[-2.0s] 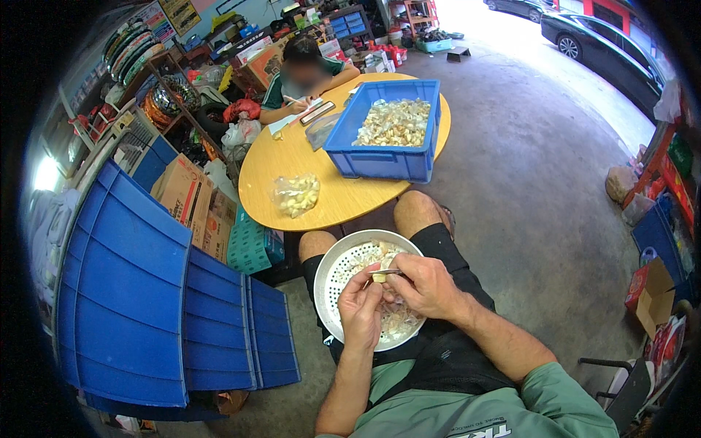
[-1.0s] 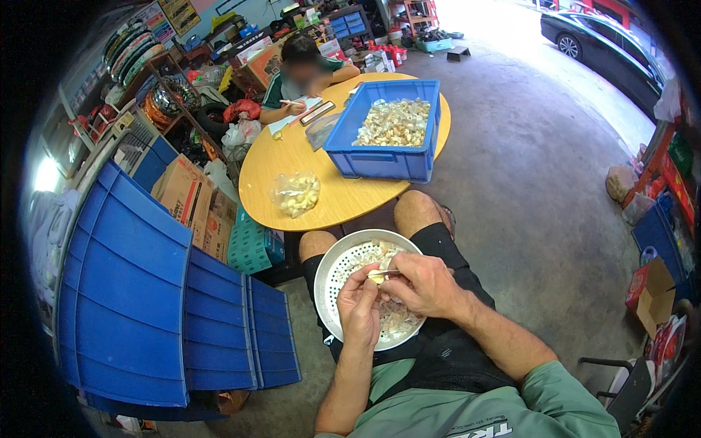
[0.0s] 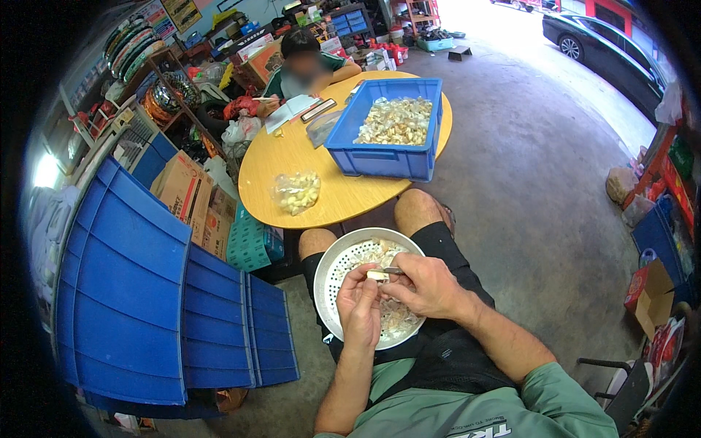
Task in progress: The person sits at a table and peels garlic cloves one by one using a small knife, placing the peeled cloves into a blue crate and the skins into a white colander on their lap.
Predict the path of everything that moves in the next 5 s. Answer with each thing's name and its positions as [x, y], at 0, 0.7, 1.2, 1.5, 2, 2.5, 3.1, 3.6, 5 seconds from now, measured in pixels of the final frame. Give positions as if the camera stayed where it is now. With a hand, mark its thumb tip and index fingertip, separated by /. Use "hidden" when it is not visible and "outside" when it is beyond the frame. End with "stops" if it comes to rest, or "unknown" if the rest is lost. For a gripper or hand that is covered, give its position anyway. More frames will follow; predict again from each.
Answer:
left hand: [371, 277]/[370, 263] [379, 282]/[375, 272] [379, 281]/[374, 272] [369, 275]/[372, 268] [362, 277]/[368, 265] [373, 281]/[377, 271] [376, 284]/[380, 273] [375, 278]/[380, 271] [375, 282]/[380, 265]

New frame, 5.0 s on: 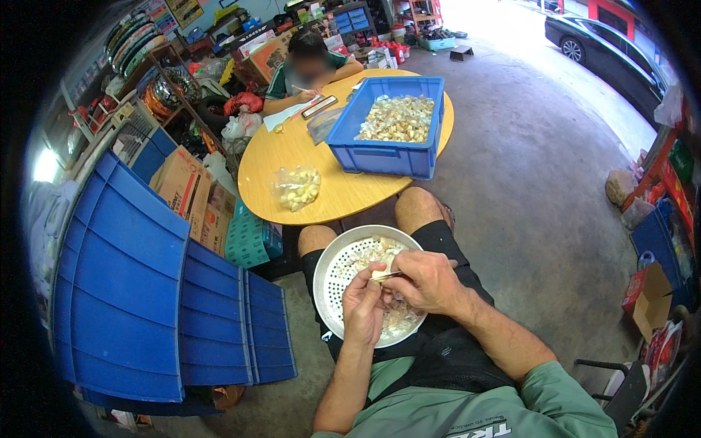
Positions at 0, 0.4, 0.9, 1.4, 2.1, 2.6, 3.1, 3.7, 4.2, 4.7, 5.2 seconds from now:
right hand: [388, 283]/[398, 272] [389, 282]/[400, 273] [391, 281]/[405, 276] [389, 283]/[403, 275] [390, 282]/[402, 274] [392, 280]/[404, 273] [390, 280]/[402, 272] [393, 280]/[406, 276] [397, 271]/[404, 266] [387, 281]/[403, 271] [389, 282]/[402, 274]

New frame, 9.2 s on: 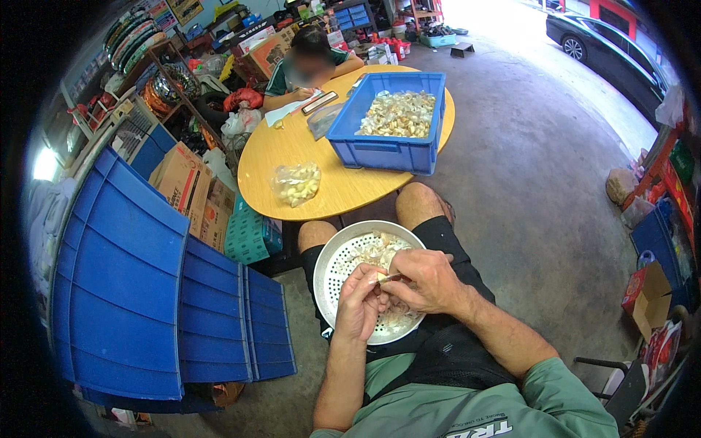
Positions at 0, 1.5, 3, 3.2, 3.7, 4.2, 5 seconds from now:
small knife: [390, 277] [390, 279] [400, 254] [395, 250] [398, 247] [394, 251] [391, 250]
garlic clove: [381, 277] [381, 277] [293, 174] hidden hidden hidden hidden
left hand: [372, 273]/[379, 272] [369, 272]/[381, 270] [289, 174]/[294, 171] [285, 172]/[290, 167] [277, 180]/[288, 167] [324, 132]/[332, 125] [376, 162]/[379, 150]
right hand: [387, 287]/[395, 273] [389, 286]/[395, 274] [396, 260]/[401, 257] stops

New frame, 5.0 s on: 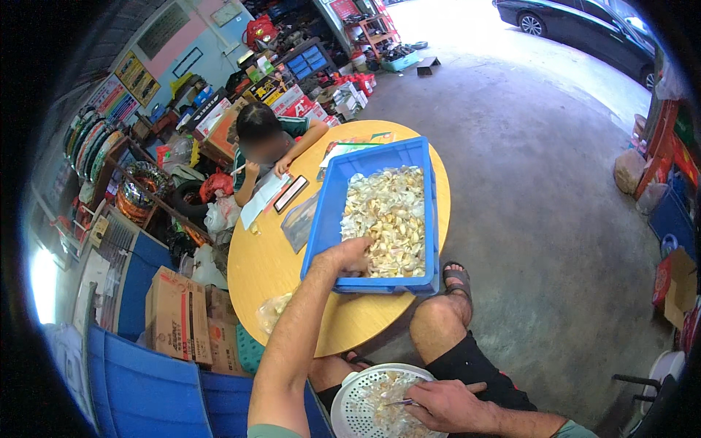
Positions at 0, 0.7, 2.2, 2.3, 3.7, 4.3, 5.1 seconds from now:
small knife: [404, 402] [406, 402] [407, 403] [407, 405] [442, 369] [413, 415] [421, 415]
garlic clove: hidden hidden [365, 221] [363, 222] hidden [390, 416] [411, 421]
white colander: [389, 413] [389, 413] [389, 413] [389, 413] [403, 419] [398, 435] [398, 435]
left hand: [368, 267]/[368, 249] [356, 226]/[362, 220] [363, 218]/[365, 217] [359, 215]/[360, 213] [355, 403]/[350, 398] [385, 419]/[388, 409] [411, 423]/[404, 416]
right hand: [410, 410]/[415, 402] [409, 411]/[413, 401] [412, 412]/[417, 403] [411, 412]/[416, 404] [450, 379]/[454, 366] [415, 426]/[426, 413] [416, 424]/[430, 415]

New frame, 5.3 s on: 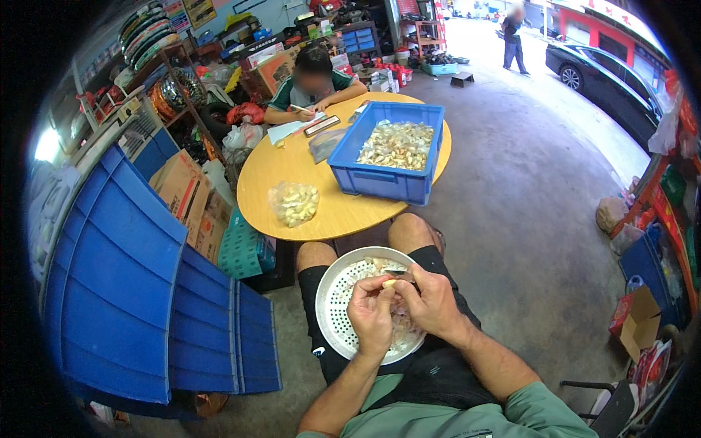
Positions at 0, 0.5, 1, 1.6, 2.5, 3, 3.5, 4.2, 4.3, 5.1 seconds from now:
small knife: [401, 274] [400, 277] [400, 273] [395, 282] [398, 283] [395, 292] [396, 279] [393, 296] [391, 303] [396, 283]
garlic clove: [389, 283] [390, 284] [371, 279] [384, 286] [384, 288] [388, 286] [377, 287] [381, 285] [372, 281] [384, 289]
left hand: [390, 287]/[385, 279] [391, 285]/[385, 281] [368, 282]/[371, 274] [380, 288]/[381, 281] [381, 288]/[380, 282] [378, 287]/[383, 278] [366, 285]/[369, 275] [373, 285]/[377, 280] [365, 284]/[370, 278] [374, 289]/[381, 283]
right hand: [397, 282]/[407, 281] [399, 286]/[403, 288] [399, 283]/[413, 282] [392, 293]/[408, 286] [393, 290]/[407, 288] [390, 302]/[400, 294] [397, 290]/[409, 285] [389, 305]/[403, 297] [389, 309]/[401, 301] [391, 294]/[405, 287]

